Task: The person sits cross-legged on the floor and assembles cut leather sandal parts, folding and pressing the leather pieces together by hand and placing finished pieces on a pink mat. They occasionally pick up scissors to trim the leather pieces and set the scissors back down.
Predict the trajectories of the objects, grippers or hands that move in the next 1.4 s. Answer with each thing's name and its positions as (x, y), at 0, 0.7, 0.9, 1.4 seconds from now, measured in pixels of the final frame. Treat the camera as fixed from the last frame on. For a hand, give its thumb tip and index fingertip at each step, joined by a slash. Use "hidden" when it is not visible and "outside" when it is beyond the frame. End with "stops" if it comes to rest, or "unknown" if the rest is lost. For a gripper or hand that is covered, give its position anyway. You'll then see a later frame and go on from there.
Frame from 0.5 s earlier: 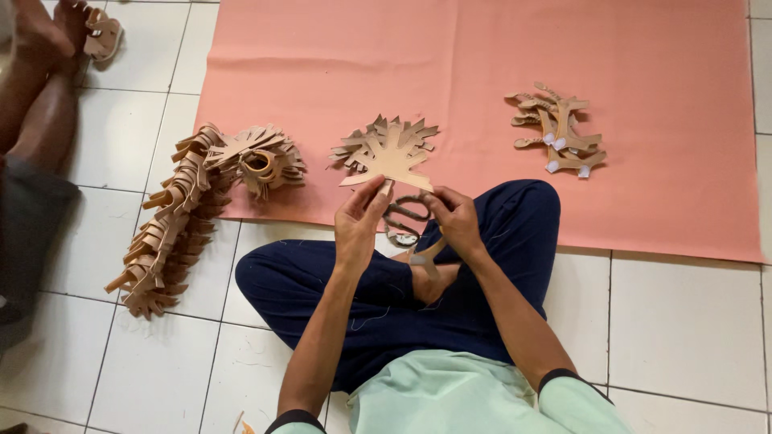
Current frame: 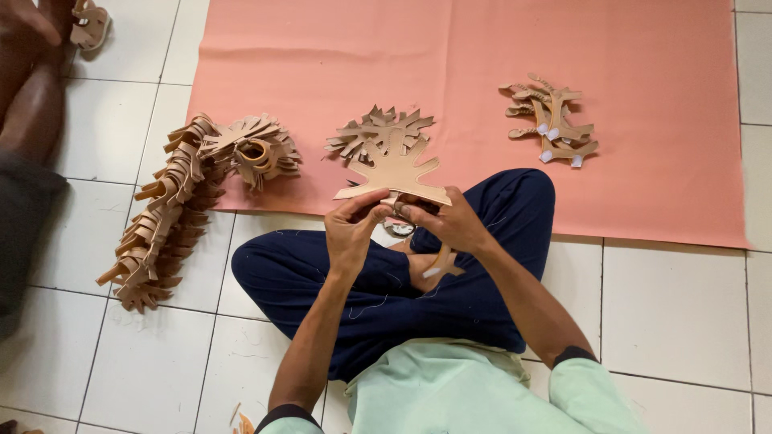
tan fringed leather cutout: (393, 176) (394, 192) (400, 192) (393, 202)
left hand: (388, 209)/(384, 190) (395, 215)/(395, 196) (398, 222)/(400, 204) (399, 222)/(397, 207)
right hand: (405, 208)/(398, 202) (404, 222)/(407, 209) (413, 227)/(416, 220) (416, 229)/(418, 222)

